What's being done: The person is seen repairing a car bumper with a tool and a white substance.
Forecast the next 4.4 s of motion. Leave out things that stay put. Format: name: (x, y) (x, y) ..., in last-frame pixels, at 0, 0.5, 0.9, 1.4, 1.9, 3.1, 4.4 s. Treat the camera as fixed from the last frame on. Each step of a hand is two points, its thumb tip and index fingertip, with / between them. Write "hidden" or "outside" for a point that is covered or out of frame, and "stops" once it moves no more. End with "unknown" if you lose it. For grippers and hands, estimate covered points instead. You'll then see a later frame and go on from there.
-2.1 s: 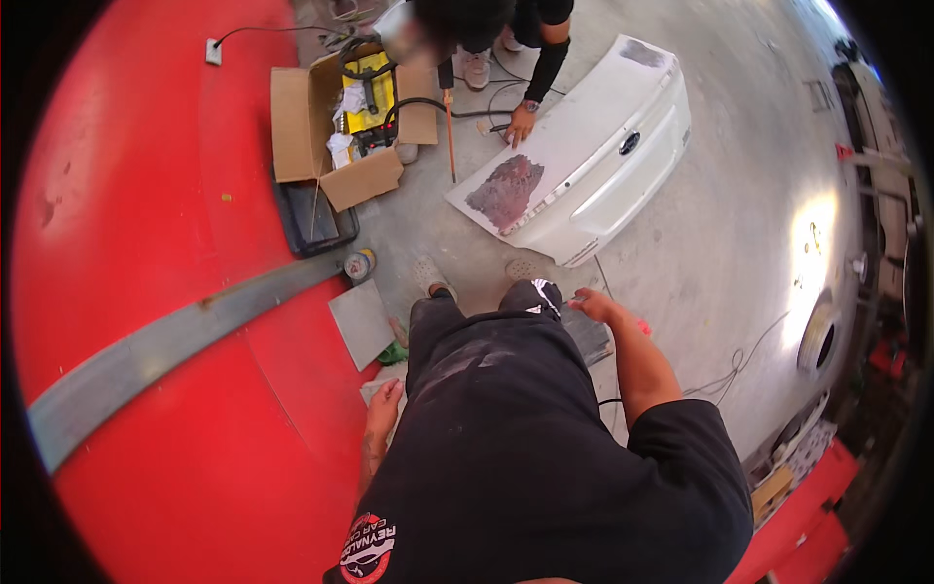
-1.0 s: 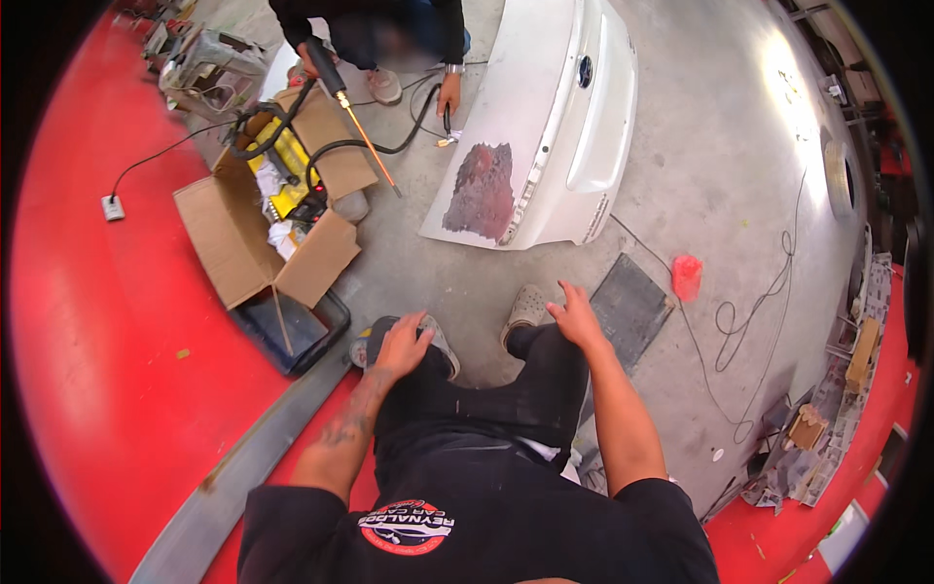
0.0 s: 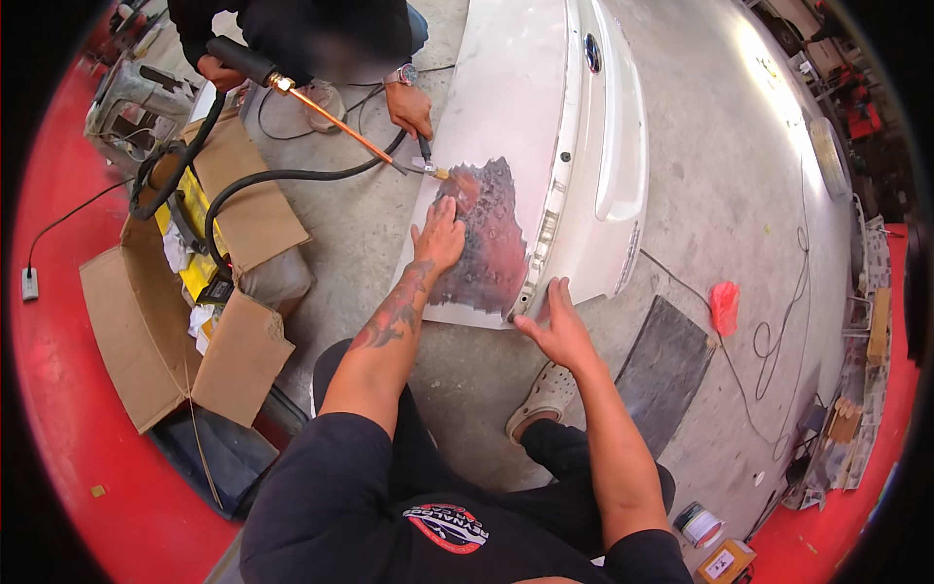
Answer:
left hand: (458, 223)/(448, 199) (456, 223)/(450, 199) (424, 231)/(406, 207) (433, 344)/(426, 316) (393, 331)/(390, 304) (233, 284)/(221, 282) (207, 271)/(221, 275)
right hand: (519, 319)/(560, 279) (519, 315)/(560, 277) (548, 308)/(578, 272) (536, 342)/(563, 297) (545, 366)/(568, 317) unknown

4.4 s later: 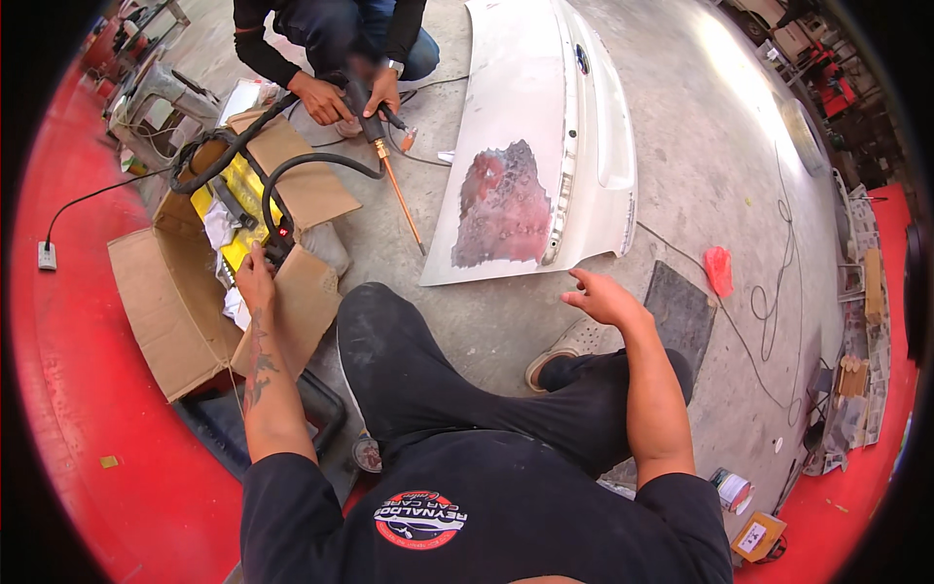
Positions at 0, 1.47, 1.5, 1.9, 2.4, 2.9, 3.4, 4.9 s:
left hand: (255, 243)/(265, 253) (205, 305)/(227, 305) (204, 306)/(227, 306) (208, 303)/(228, 305) stops

